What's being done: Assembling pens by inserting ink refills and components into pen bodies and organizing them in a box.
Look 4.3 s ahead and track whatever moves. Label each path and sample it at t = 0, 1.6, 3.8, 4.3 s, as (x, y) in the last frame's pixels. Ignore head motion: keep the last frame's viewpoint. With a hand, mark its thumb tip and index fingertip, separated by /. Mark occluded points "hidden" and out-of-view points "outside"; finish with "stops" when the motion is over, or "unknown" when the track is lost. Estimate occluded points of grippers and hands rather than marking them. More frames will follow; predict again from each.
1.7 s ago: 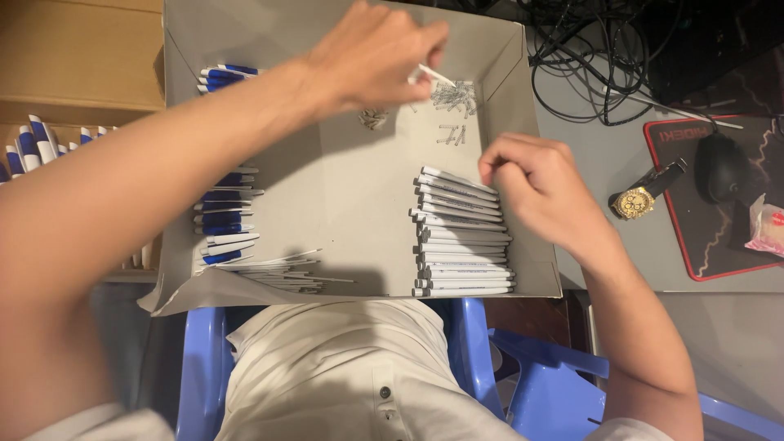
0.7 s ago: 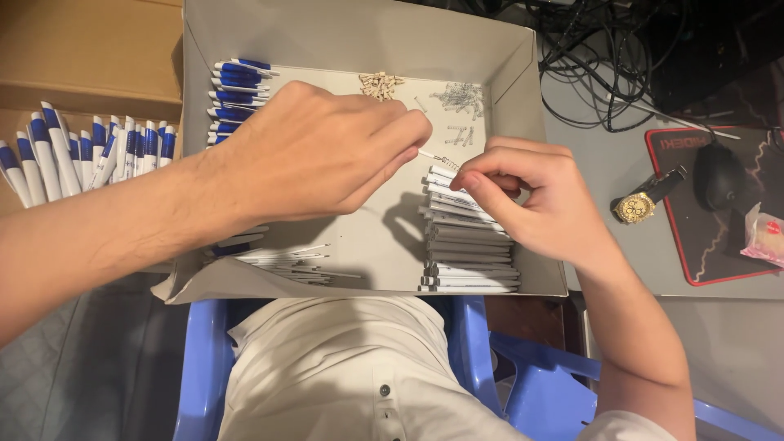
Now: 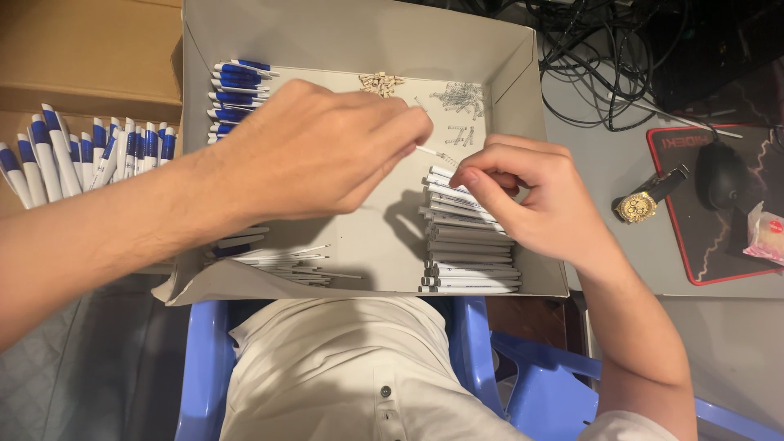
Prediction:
thin white ink refill: (423, 149) (433, 149) (365, 39) hidden
white pen barrel: (466, 179) (466, 179) (403, 145) (379, 141)
left hand: (402, 143)/(394, 140) (423, 164)/(435, 163) (383, 132)/outside (375, 156)/(387, 137)

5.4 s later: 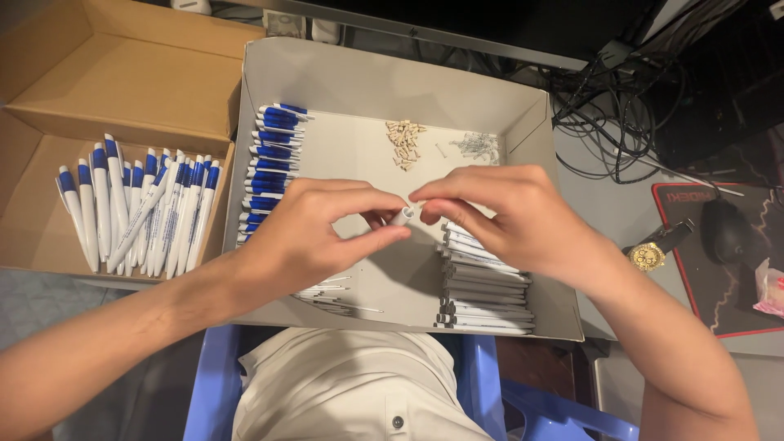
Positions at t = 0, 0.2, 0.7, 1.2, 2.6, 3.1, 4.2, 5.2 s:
white pen barrel: (402, 219) (403, 221) (399, 228) (399, 210) (426, 182) (429, 187) (427, 170) (437, 186)
blue pen top with clip: hidden hidden hidden hidden hidden hidden (387, 160) (398, 179)
left hand: (406, 234)/(406, 215) (408, 238)/(411, 219) (413, 238)/(410, 223) (416, 216)/(402, 201) (324, 228)/(328, 223) (258, 107)/(270, 122) (378, 161)/(382, 151) (406, 187)/(410, 181)
right hand: (428, 213)/(413, 200) (426, 219)/(417, 207) (414, 223)/(425, 222) (408, 206)/(414, 194) (436, 160)/(437, 141) (429, 170)/(431, 159) (425, 173)/(410, 160) (428, 186)/(429, 164)

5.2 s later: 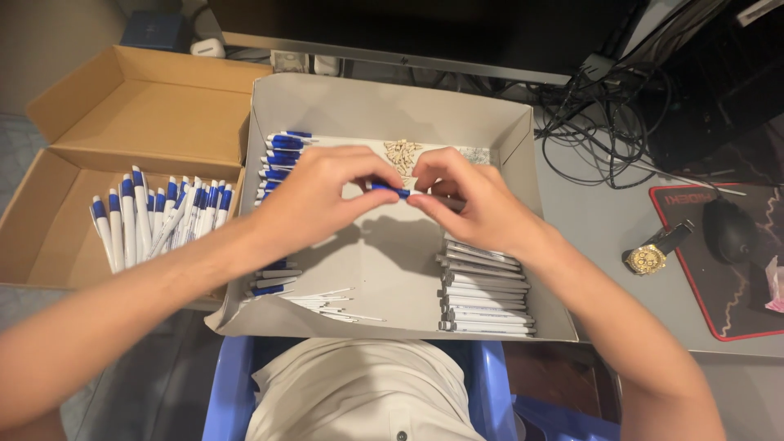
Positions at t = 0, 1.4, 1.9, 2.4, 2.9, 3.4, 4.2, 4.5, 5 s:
white pen barrel: (431, 197) (426, 274) (429, 265) (426, 264) (424, 264) (426, 261) (425, 265) stops
blue pen top with clip: (390, 190) (368, 280) (368, 273) (369, 266) (367, 267) (369, 264) (370, 268) stops
left hand: (397, 197)/(400, 191) (387, 287)/(391, 278) (386, 275)/(385, 277) (386, 282)/(388, 267) (384, 282)/(390, 260) (383, 274)/(390, 259) (385, 278)/(394, 259) (384, 277)/(387, 268) (387, 282)/(394, 265)
right hand: (419, 196)/(417, 175) (483, 276)/(467, 268) (475, 275)/(460, 258) (480, 272)/(470, 260) (479, 270)/(462, 263) (473, 273)/(461, 257) (481, 269)/(466, 262) (474, 276)/(466, 255) (478, 270)/(464, 272)

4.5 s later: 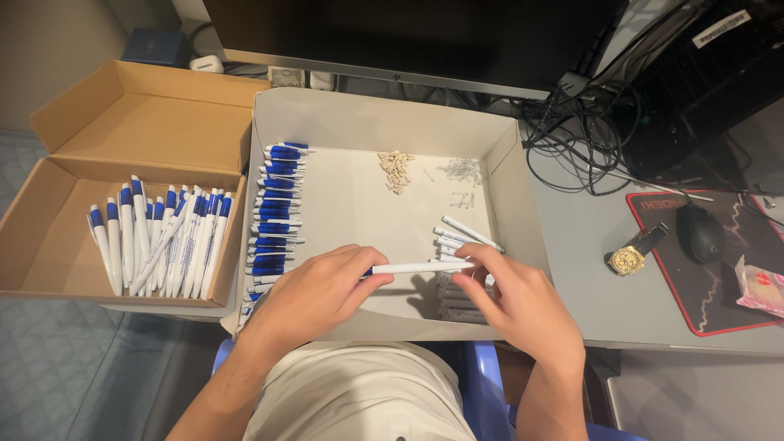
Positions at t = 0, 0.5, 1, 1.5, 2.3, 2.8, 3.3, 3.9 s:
white pen barrel: (421, 267) (423, 273) (423, 271) (421, 275) (419, 277) (420, 276) (419, 279) (426, 287)
left hand: (382, 279)/(384, 272) (385, 284)/(391, 269) (383, 283)/(386, 272) (385, 287)/(392, 270) (387, 289)/(392, 274) (385, 287)/(382, 283) (385, 291)/(394, 269) (392, 282)/(389, 289)
right hand: (467, 278)/(459, 259) (470, 273)/(457, 275) (462, 280)/(454, 269) (466, 274)/(454, 282) (463, 276)/(454, 286) (457, 285)/(450, 262) (460, 280)/(455, 292) (449, 291)/(438, 277)

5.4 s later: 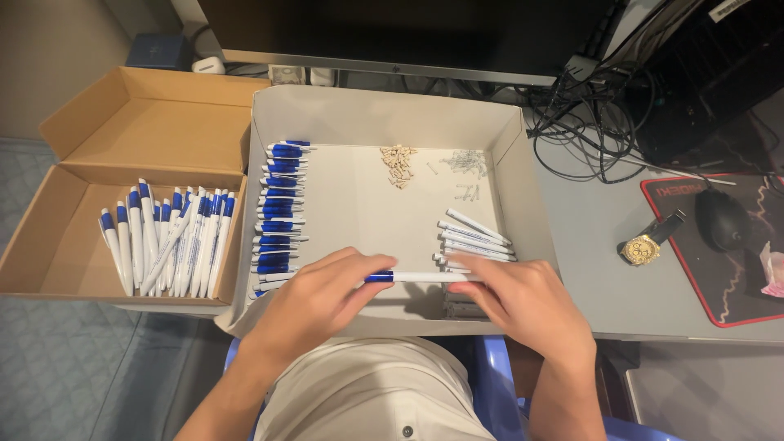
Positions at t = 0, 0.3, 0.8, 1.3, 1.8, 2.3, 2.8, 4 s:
white pen barrel: (435, 277) (352, 267) (173, 226) (194, 251) hidden hidden hidden hidden
blue pen top with clip: (377, 277) (240, 275) (155, 162) (211, 201) hidden hidden hidden hidden
left hand: (384, 286)/(396, 267) (286, 287)/(267, 264) (169, 173)/(151, 140) (203, 181)/(198, 154) (341, 303)/(343, 289) (338, 311)/(341, 308) (339, 290)/(340, 285) (335, 289)/(339, 286)
right hand: (461, 282)/(450, 259) (477, 278)/(473, 270) (486, 288)/(482, 279) (490, 280)/(489, 279) (484, 280)/(482, 276) stops

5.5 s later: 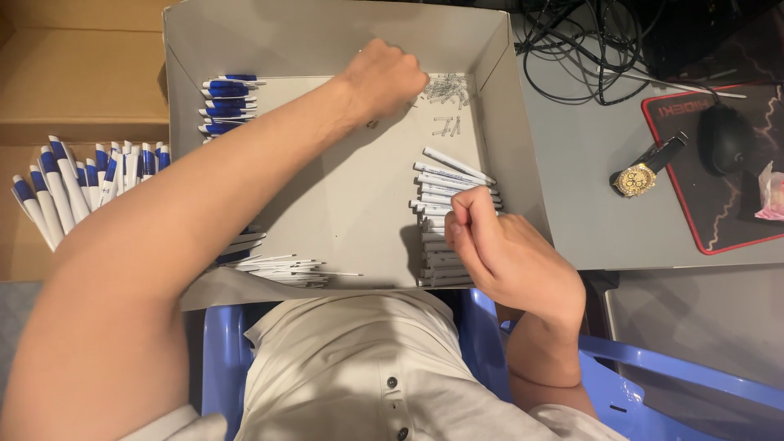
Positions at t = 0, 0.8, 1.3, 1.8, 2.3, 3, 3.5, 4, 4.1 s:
thin white ink refill: hidden (410, 223) (404, 231) (402, 236) (403, 209) (403, 227) (412, 223) (360, 197) (346, 190)
small metal spring: hidden hidden hidden hidden hidden (445, 219) (427, 223) (389, 194) (374, 184)
left hand: (387, 90)/(393, 97) (411, 216)/(412, 212) (409, 230)/(414, 231) (414, 234)/(414, 234) (388, 220)/(395, 225) (383, 229)/(382, 248) (387, 227)/(394, 243) (368, 208)/(376, 194) (351, 201)/(355, 192)
right hand: (463, 227)/(467, 229) (447, 226)/(458, 217) (452, 227)/(442, 216) (458, 226)/(441, 217) (464, 222)/(451, 216) (456, 221)/(445, 218) (450, 225)/(438, 220) (449, 207)/(449, 203) (450, 178)/(449, 178)

